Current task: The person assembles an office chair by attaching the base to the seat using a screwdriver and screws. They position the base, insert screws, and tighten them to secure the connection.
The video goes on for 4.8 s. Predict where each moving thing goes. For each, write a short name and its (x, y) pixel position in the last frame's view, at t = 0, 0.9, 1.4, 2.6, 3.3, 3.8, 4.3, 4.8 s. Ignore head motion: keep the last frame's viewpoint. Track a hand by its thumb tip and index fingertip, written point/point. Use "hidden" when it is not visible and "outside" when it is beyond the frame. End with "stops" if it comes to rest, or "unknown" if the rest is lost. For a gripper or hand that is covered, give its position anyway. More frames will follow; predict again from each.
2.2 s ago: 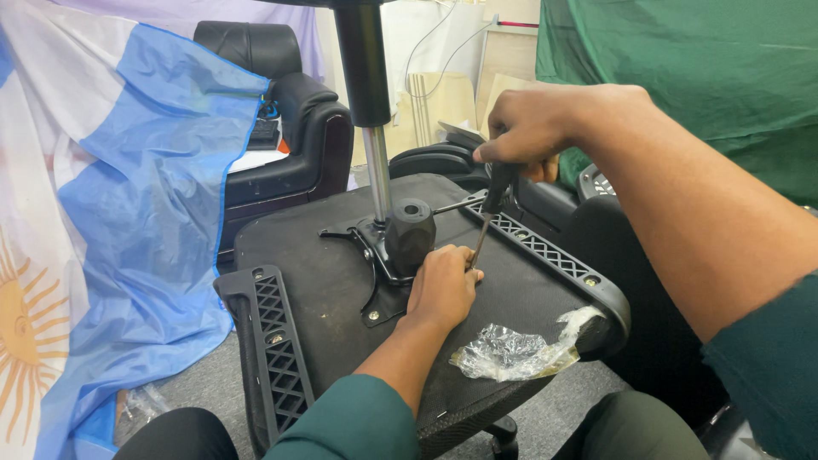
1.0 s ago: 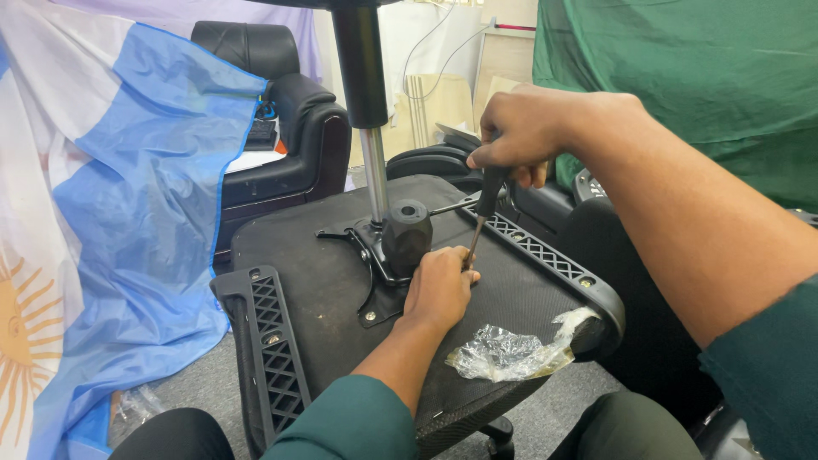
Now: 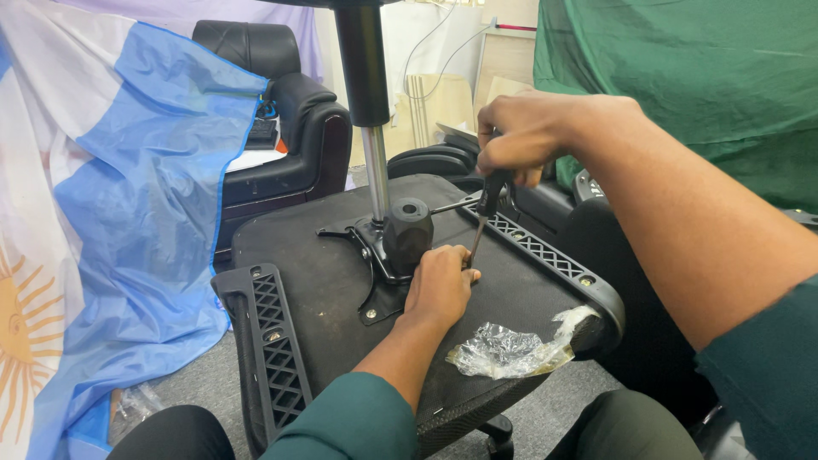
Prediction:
right hand: (491, 165)/(502, 160) (481, 162)/(505, 161) (494, 159)/(524, 169) (483, 163)/(503, 163) (481, 165)/(511, 172) (484, 169)/(502, 161) (493, 168)/(510, 162) (482, 173)/(509, 177)

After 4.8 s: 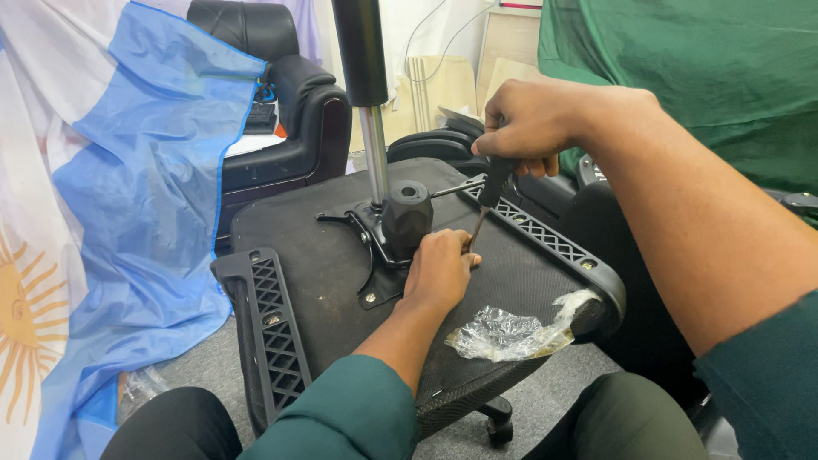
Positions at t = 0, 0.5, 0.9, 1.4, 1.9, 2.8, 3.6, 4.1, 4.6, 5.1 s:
right hand: (483, 152)/(511, 157) (487, 155)/(496, 132) (494, 159)/(513, 134) (490, 160)/(503, 135) (473, 151)/(499, 116) (478, 149)/(505, 146) (477, 159)/(484, 143) (469, 153)/(494, 145) (480, 151)/(495, 144) (494, 153)/(504, 145)

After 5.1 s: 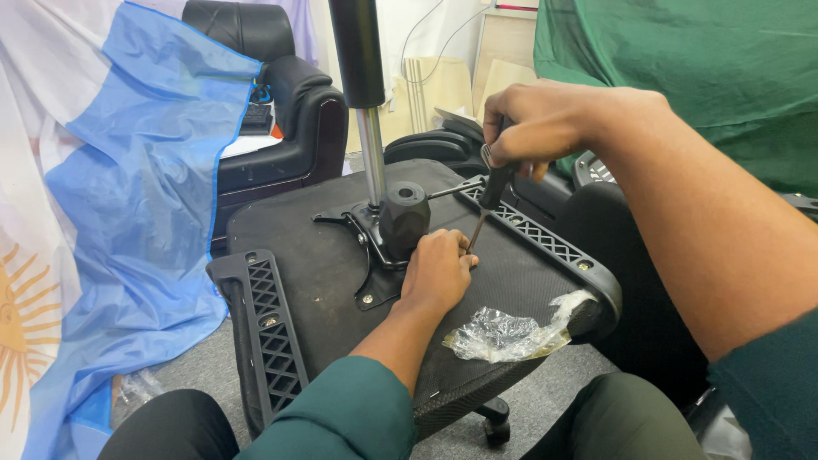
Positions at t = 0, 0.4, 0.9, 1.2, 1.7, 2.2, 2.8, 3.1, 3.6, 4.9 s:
right hand: (491, 157)/(501, 149) (474, 155)/(497, 146) (478, 146)/(506, 154) (479, 144)/(505, 145) (483, 148)/(507, 147) (471, 159)/(485, 140) (484, 158)/(497, 150) (491, 154)/(505, 150) (482, 159)/(484, 138) (492, 153)/(515, 154)

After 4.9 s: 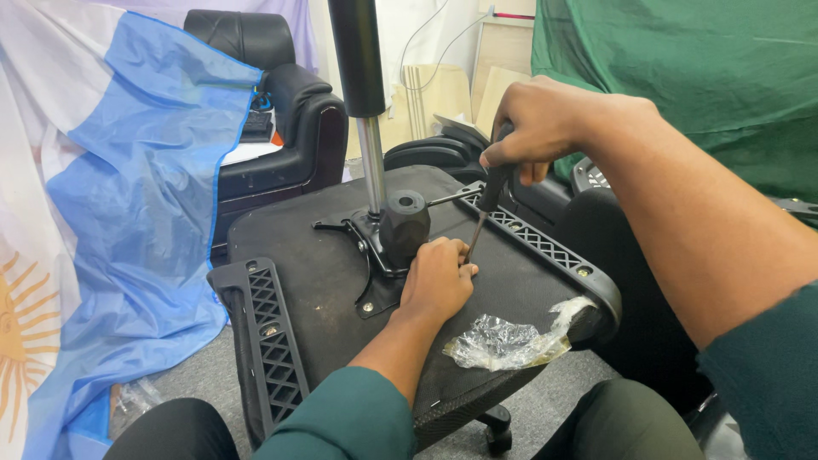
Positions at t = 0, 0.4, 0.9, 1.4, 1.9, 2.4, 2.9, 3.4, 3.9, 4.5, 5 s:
black-handled screwdriver: (488, 199) (485, 199) (480, 200) (476, 203) (483, 197) (481, 209) (480, 218) (431, 206) (387, 236) (443, 298) (485, 286)
black office chair seat with base and armrests: (403, 293) (403, 293) (403, 293) (403, 293) (403, 293) (403, 293) (403, 293) (403, 294) (406, 293) (395, 281) (395, 273)
left hand: (473, 267)/(466, 253) (474, 268)/(466, 254) (470, 264)/(463, 255) (468, 265)/(464, 258) (468, 264)/(464, 256) (470, 270)/(467, 267) (472, 292)/(467, 259) (308, 279)/(298, 263) (296, 295)/(304, 270) (342, 305)/(340, 306) (390, 315)/(378, 324)
right hand: (491, 160)/(513, 161) (486, 165)/(501, 160) (470, 170)/(490, 165) (465, 155)/(495, 144) (459, 127)/(467, 150) (471, 127)/(474, 146) (473, 133)/(475, 159) (404, 203)/(420, 211) (360, 239)/(379, 227) (404, 319)/(406, 291) (445, 301)/(446, 284)

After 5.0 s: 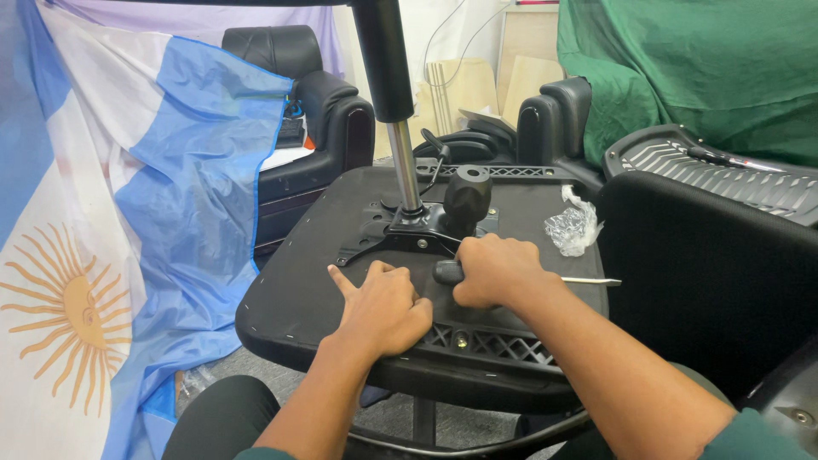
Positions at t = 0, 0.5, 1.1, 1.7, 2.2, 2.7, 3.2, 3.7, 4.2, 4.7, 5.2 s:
black-handled screwdriver: (511, 276) (525, 270) (536, 273) (521, 264) (538, 252) stops
left hand: (419, 306)/(406, 315) (455, 307)/(447, 320) (492, 316)/(477, 289) (493, 319)/(470, 289) (490, 295)/(471, 259) (636, 291)/(634, 259) (749, 348)/(747, 318) (808, 398)/(799, 366) (783, 403)/(776, 389) (796, 398)/(785, 383) (711, 328)/(718, 323)
right hand: (472, 292)/(472, 276) (486, 284)/(484, 262) (492, 282)/(487, 246) (519, 279)/(489, 267) (546, 283)/(532, 243) (675, 306)/(657, 278) (814, 373)/(790, 345) outside outside outside outside

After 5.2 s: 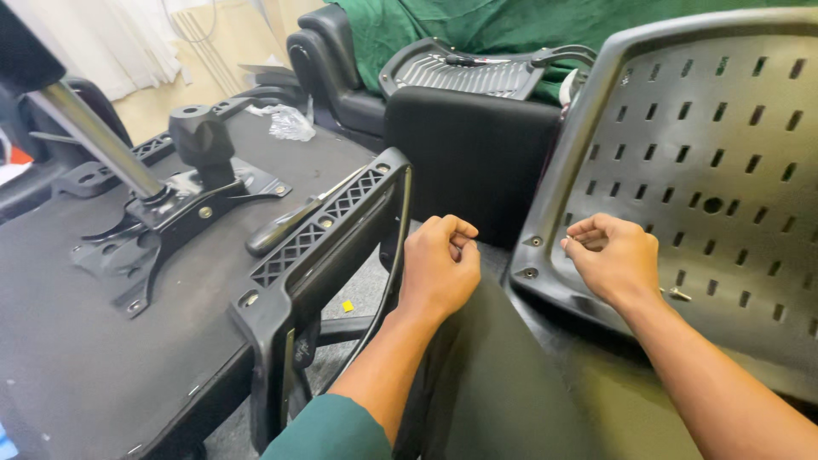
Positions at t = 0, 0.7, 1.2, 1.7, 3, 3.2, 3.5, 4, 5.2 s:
black-handled screwdriver: (297, 220) (297, 220) (304, 236) (310, 249) (96, 236) (76, 260) (72, 266) (37, 280) (48, 284)
small silver screw: (569, 239) (356, 245) (233, 266) (79, 325) (88, 351) stops
left hand: (468, 242)/(472, 236) (377, 252)/(386, 228) (300, 253)/(294, 239) (155, 301)/(148, 288) (153, 330)/(145, 324) (158, 330)/(149, 321) (160, 330)/(153, 320) (163, 329)/(157, 317) (156, 330)/(153, 315)
right hand: (568, 242)/(574, 235) (395, 234)/(401, 225) (329, 240)/(316, 232) (341, 244)/(304, 236) (110, 229)/(113, 155) (98, 243)/(101, 183) (78, 259)/(104, 198) (28, 268)/(60, 218) (44, 239)/(79, 209)

